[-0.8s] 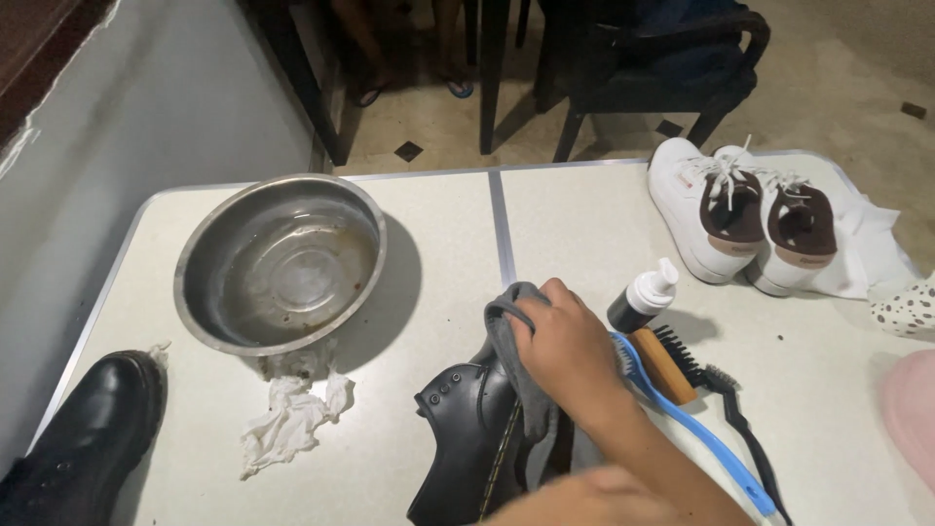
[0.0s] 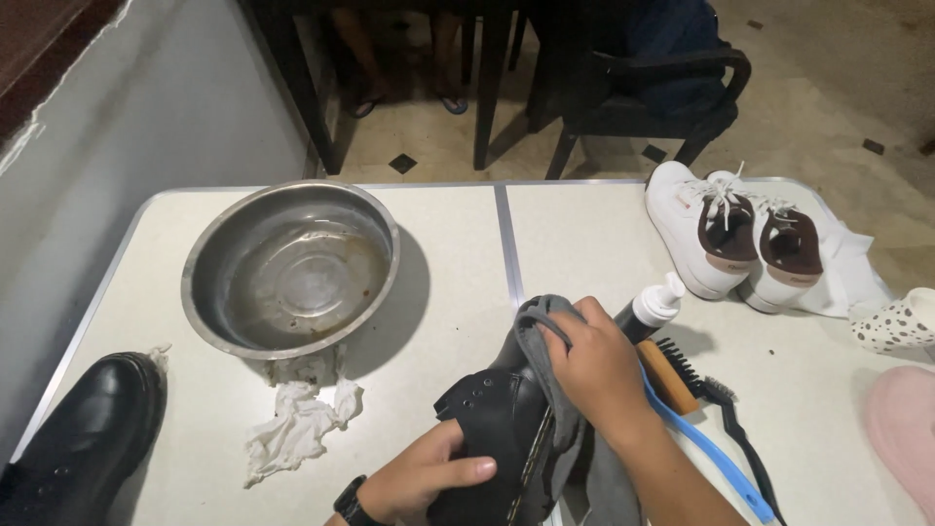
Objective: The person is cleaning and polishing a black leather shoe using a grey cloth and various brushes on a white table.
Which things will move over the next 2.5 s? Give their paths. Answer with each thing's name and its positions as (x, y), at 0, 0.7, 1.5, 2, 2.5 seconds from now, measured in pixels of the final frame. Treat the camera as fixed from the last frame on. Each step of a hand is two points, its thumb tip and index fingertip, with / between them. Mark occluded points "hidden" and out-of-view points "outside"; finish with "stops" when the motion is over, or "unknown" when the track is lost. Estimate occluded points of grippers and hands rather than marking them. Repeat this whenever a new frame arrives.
black leather shoe with yellow stitching: (501, 431) (499, 408) (491, 414) (504, 414) (505, 421)
grey cloth: (560, 387) (555, 383) (539, 381) (534, 383) (545, 390)
left hand: (493, 462)/(512, 443) (491, 458)/(523, 408) (487, 455)/(508, 414) (511, 458)/(462, 472) (523, 469)/(532, 404)
right hand: (547, 329)/(546, 325) (548, 329)/(548, 323) (531, 337)/(523, 330) (546, 391)/(536, 367) (544, 377)/(551, 362)

